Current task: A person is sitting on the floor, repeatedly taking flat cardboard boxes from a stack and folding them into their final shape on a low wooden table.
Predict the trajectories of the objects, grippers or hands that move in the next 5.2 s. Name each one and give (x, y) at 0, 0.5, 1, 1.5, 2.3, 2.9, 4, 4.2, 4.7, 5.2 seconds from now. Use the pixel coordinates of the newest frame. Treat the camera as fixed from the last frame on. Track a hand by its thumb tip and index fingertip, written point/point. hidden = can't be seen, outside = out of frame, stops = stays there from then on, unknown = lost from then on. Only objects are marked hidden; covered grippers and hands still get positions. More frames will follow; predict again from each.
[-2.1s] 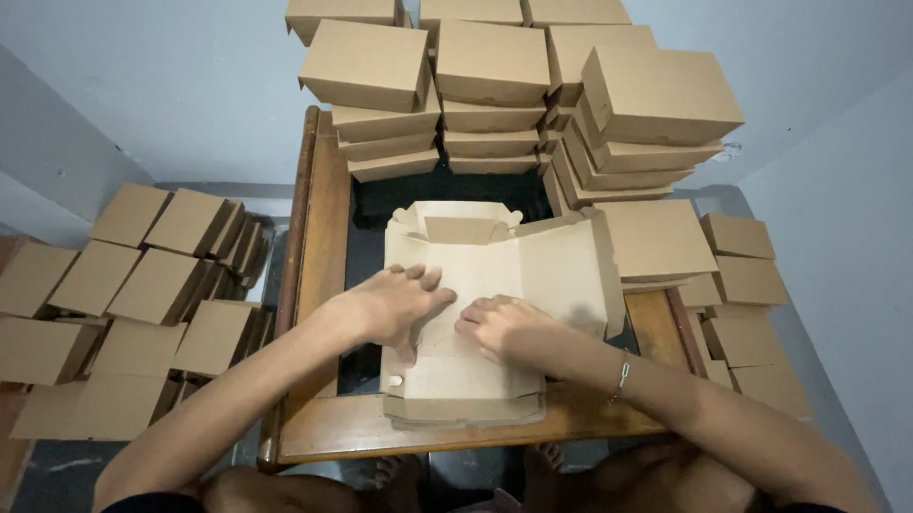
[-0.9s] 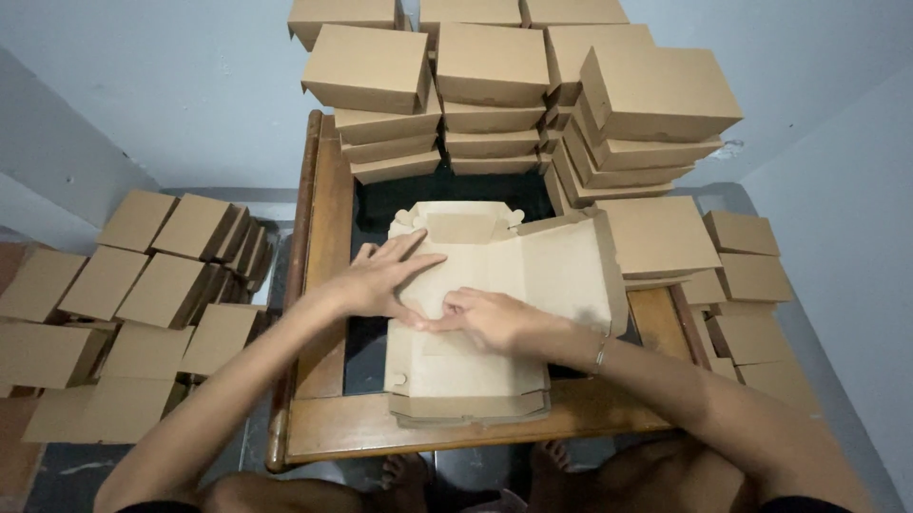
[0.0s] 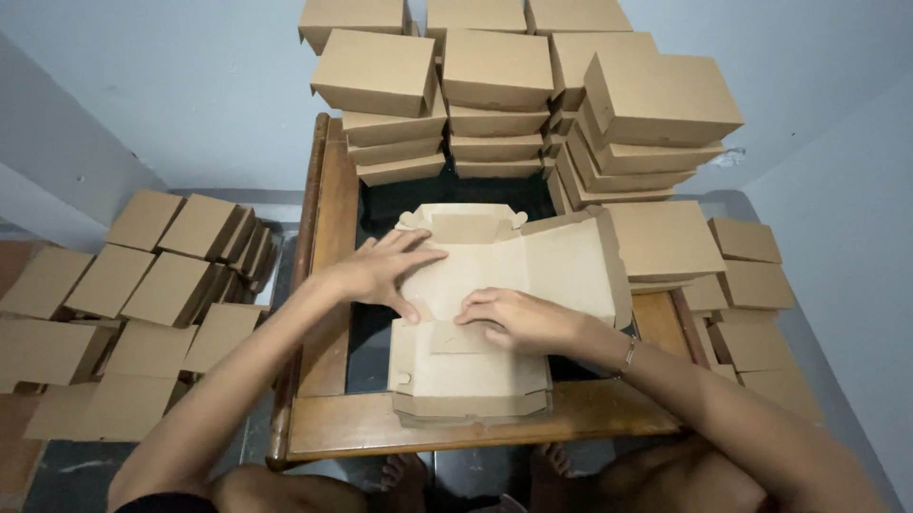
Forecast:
brown cardboard box blank: (522, 281) (522, 278) (499, 273) (497, 272) (496, 268) (497, 271) (489, 265) (495, 264) stops
left hand: (418, 327)/(443, 255) (414, 318)/(434, 259) (407, 320)/(413, 313) (422, 347)/(446, 304) (428, 327)/(445, 304) (420, 320)/(414, 310) (421, 313)/(402, 279) (464, 317)/(449, 275) (430, 315)/(414, 269) (433, 313)/(424, 256)
right hand: (487, 329)/(463, 328) (492, 355)/(469, 323) (463, 351)/(451, 312) (456, 351)/(453, 320) (461, 338)/(445, 324) (454, 345)/(450, 317) (515, 308)/(479, 316) (514, 306)/(478, 319) (504, 309)/(462, 319) (523, 316)/(489, 320)

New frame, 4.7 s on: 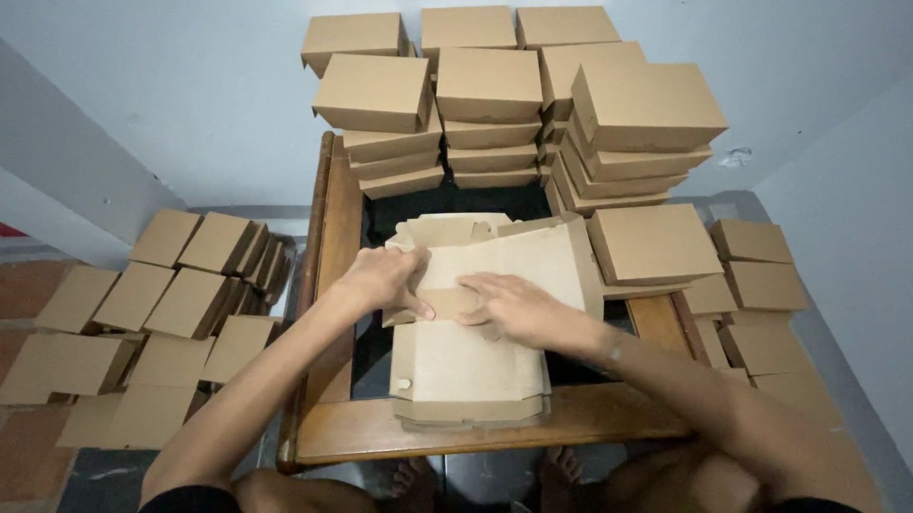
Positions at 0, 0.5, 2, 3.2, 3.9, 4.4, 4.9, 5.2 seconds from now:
brown cardboard box blank: (494, 268) (497, 270) (471, 273) (431, 269) (429, 268) (429, 279) (429, 275) (433, 273)
left hand: (432, 320)/(416, 276) (435, 319)/(426, 263) (459, 321)/(451, 318) (442, 324)/(436, 321) (463, 328)/(460, 322) (465, 330)/(447, 308) (457, 334)/(443, 308) (505, 324)/(485, 295)
right hand: (503, 312)/(462, 323) (521, 319)/(489, 324) (495, 329)/(469, 325) (501, 351)/(497, 331) (497, 324)/(517, 329) (495, 336)/(507, 304) (515, 334)/(521, 306) (515, 334)/(524, 305)

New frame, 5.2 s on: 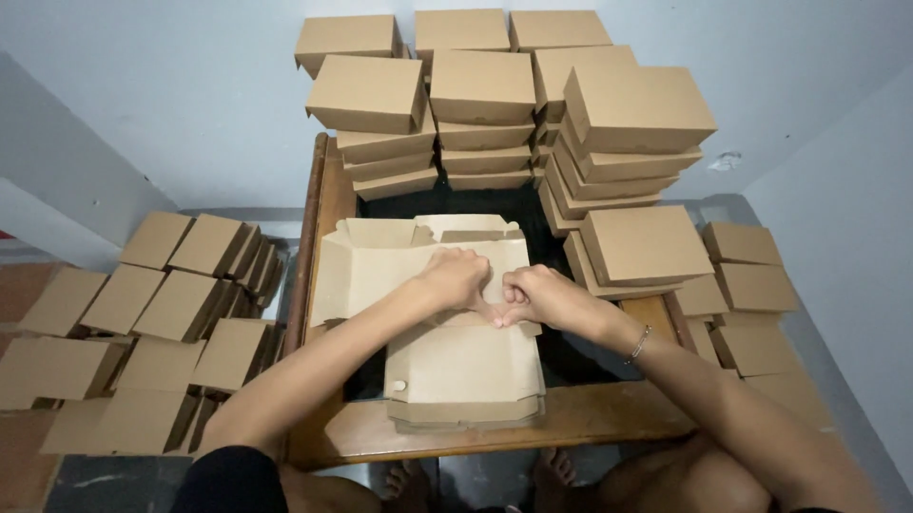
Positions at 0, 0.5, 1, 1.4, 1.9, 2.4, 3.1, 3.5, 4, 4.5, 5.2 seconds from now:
brown cardboard box blank: (424, 271) (422, 271) (421, 272) (419, 268) (420, 267) (397, 259) (393, 273) (382, 269) (391, 273) stops
left hand: (495, 322)/(476, 293) (459, 323)/(442, 296) (500, 323)/(482, 290) (477, 318)/(461, 288) (507, 314)/(494, 300) (472, 308)/(463, 304) (474, 304)/(463, 303) (448, 308)/(442, 305) (472, 327)/(459, 322) (477, 324)/(475, 311) (445, 331)/(455, 310)
right hand: (504, 332)/(514, 303) (485, 329)/(502, 304) (508, 329)/(517, 306) (513, 327)/(517, 305) (524, 308)/(520, 303) (486, 333)/(492, 321) (497, 320)/(494, 308) (495, 334)/(494, 308) (473, 321)/(482, 322) (482, 320)/(501, 308) (503, 313)/(515, 302)

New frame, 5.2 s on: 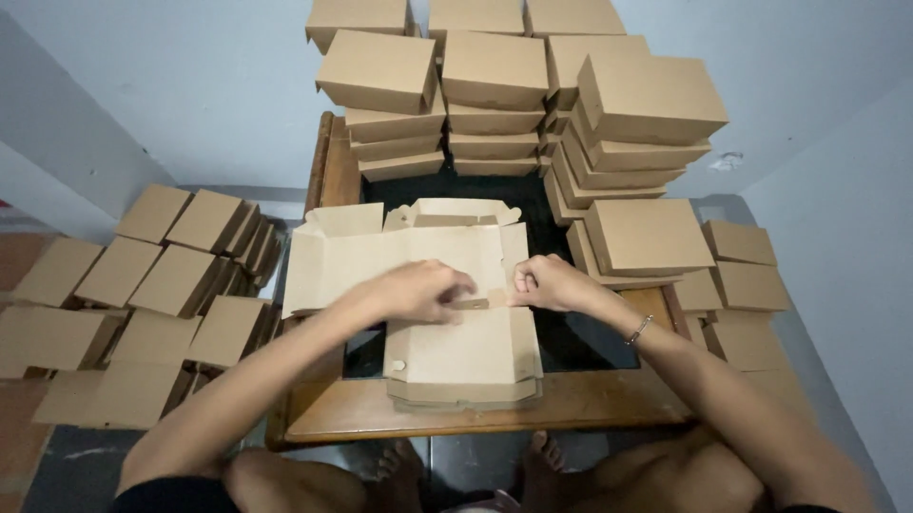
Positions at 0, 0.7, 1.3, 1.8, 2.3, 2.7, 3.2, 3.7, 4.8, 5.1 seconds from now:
brown cardboard box blank: (407, 262) (429, 243) (430, 209) (432, 230) (434, 244) (439, 242) (441, 240) (445, 242) (448, 222) (447, 229)
left hand: (455, 321)/(465, 301) (410, 218)/(417, 224) (487, 215)/(491, 228) (486, 240)/(489, 249) (495, 261)/(493, 257) (501, 253)/(496, 238) (504, 249)/(501, 240) (506, 250)/(500, 241) (502, 245)/(491, 246) (492, 218)/(508, 235)
right hand: (512, 306)/(524, 296) (530, 244)/(532, 242) (518, 253)/(528, 216) (511, 252)/(513, 217) (510, 249)/(506, 224) (512, 249)/(513, 227) (518, 245)/(530, 232) (522, 244)/(538, 233) (538, 222)/(535, 228) (524, 242)/(536, 245)

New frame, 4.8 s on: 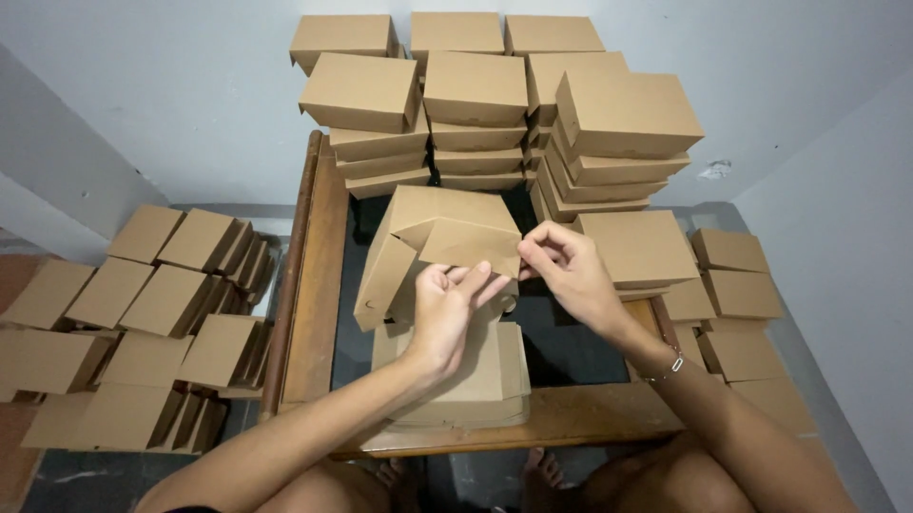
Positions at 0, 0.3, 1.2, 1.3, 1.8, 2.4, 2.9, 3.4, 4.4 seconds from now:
brown cardboard box blank: (432, 245) (431, 253) (420, 268) (421, 260) (484, 352) (475, 333) (475, 344) (462, 348) (414, 286)
left hand: (487, 267)/(477, 268) (474, 243)/(492, 258) (483, 322)/(494, 280) (476, 331)/(486, 290) (466, 309)/(480, 304) (481, 266)/(494, 269) (498, 271)/(505, 258) (484, 269)/(495, 267) (478, 348)/(475, 355)
right hand: (522, 244)/(519, 250) (508, 264)/(521, 266) (517, 252)/(517, 283) (526, 245)/(521, 268) (521, 253)/(514, 227) (492, 280)/(485, 235) (493, 287)/(471, 247) (497, 266)/(513, 289) (512, 286)/(524, 328)

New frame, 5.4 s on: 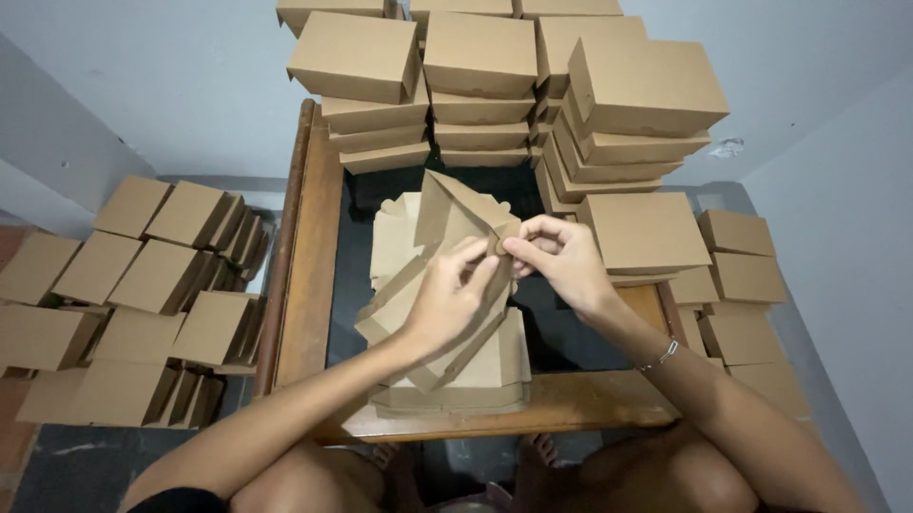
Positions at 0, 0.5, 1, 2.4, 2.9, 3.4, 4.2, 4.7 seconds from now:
brown cardboard box blank: (445, 282) (469, 279) (471, 281) (473, 301) (472, 284) (470, 262) (458, 219) (460, 203)
left hand: (495, 258)/(508, 250) (492, 251)/(493, 243) (489, 250)/(492, 246) (497, 259)/(501, 252) (481, 224)/(472, 204) (469, 227)/(471, 201) (497, 232)/(500, 244) (491, 247)/(494, 233)
right hand: (506, 241)/(512, 242) (510, 232)/(524, 233) (514, 231)/(528, 230) (509, 241)/(508, 223) (516, 234)/(512, 222) (504, 254)/(507, 210) (500, 255)/(505, 222) (509, 244)/(513, 231)

